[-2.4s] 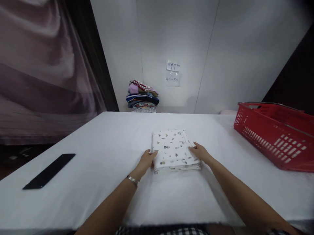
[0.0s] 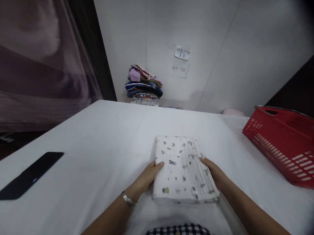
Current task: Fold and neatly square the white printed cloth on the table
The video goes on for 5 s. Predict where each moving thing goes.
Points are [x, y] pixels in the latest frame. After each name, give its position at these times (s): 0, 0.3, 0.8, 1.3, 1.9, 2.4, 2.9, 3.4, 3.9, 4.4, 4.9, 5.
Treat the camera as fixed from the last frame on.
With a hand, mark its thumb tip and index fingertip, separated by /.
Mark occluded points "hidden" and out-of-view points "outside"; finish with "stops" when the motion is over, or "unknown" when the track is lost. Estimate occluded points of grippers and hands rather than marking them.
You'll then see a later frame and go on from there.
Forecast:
white printed cloth: [183, 168] [179, 163] [169, 155] [170, 154] [186, 155] [186, 156] stops
left hand: [165, 162]/[166, 162] [163, 151]/[163, 150] [155, 135]/[151, 137] [139, 146]/[134, 146] [162, 171]/[160, 166] [165, 178]/[165, 173] [170, 179]/[171, 183] [175, 181]/[172, 188] [176, 176]/[175, 183] [169, 178]/[169, 180] [176, 176]/[173, 183] [175, 176]/[172, 184]

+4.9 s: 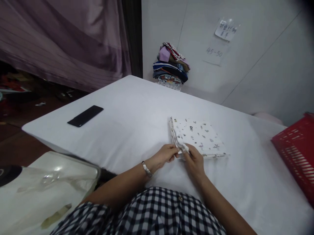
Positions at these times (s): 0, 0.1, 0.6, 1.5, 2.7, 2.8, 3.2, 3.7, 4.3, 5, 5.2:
left hand: [181, 149]/[177, 153] [181, 149]/[176, 153] [175, 147]/[173, 148] [182, 150]/[178, 151] [182, 153]/[182, 145] [183, 152]/[181, 146] [178, 153]/[176, 147] [180, 151]/[176, 141] [178, 146]/[171, 138] [182, 150]/[184, 149] [180, 151]/[181, 150]
right hand: [186, 152]/[184, 146] [183, 155]/[182, 146] [194, 146]/[194, 149] [194, 147]/[193, 145] [183, 156]/[182, 144] [184, 155]/[182, 144] [192, 150]/[191, 142] [186, 158]/[184, 145] [201, 142]/[200, 137] [196, 149]/[196, 140] [188, 157]/[184, 147]

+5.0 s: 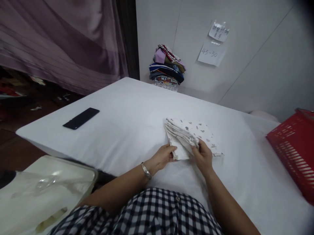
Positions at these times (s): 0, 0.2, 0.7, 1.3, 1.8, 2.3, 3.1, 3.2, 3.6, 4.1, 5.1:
white printed cloth: [192, 139] [190, 139] [190, 139] [190, 139] [190, 139] [190, 139] [190, 139] [190, 139] [190, 139] [189, 140] [185, 140]
left hand: [178, 148]/[180, 147] [176, 150]/[177, 148] [172, 149]/[176, 152] [174, 150]/[175, 151] [174, 151]/[174, 152] [175, 153]/[174, 152] [175, 161]/[178, 153] [173, 161]/[177, 153] [174, 153]/[176, 152] [172, 148]/[172, 147] [162, 148]/[159, 141]
right hand: [191, 147]/[191, 139] [184, 155]/[180, 146] [183, 157]/[178, 148] [182, 154]/[179, 148] [177, 159]/[174, 148] [179, 153]/[175, 150] [177, 157]/[174, 147] [180, 155]/[176, 147] [176, 159]/[172, 150] [189, 158]/[188, 146] [165, 134]/[165, 123]

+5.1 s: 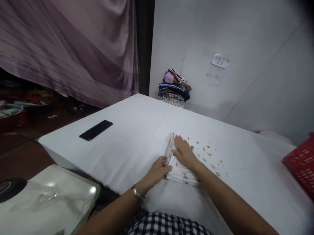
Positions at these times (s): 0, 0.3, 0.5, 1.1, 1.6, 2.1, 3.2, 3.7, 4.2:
white printed cloth: [195, 159] [194, 158] [193, 159] [193, 159] [196, 162] [196, 164] [196, 164] [197, 163] [202, 160]
right hand: [175, 151]/[175, 139] [171, 147]/[172, 138] [170, 144]/[172, 135] [211, 147]/[216, 144] [217, 160]/[221, 157] [217, 161]/[224, 157] [219, 161]/[226, 158] [219, 161]/[225, 156] [210, 160]/[206, 146]

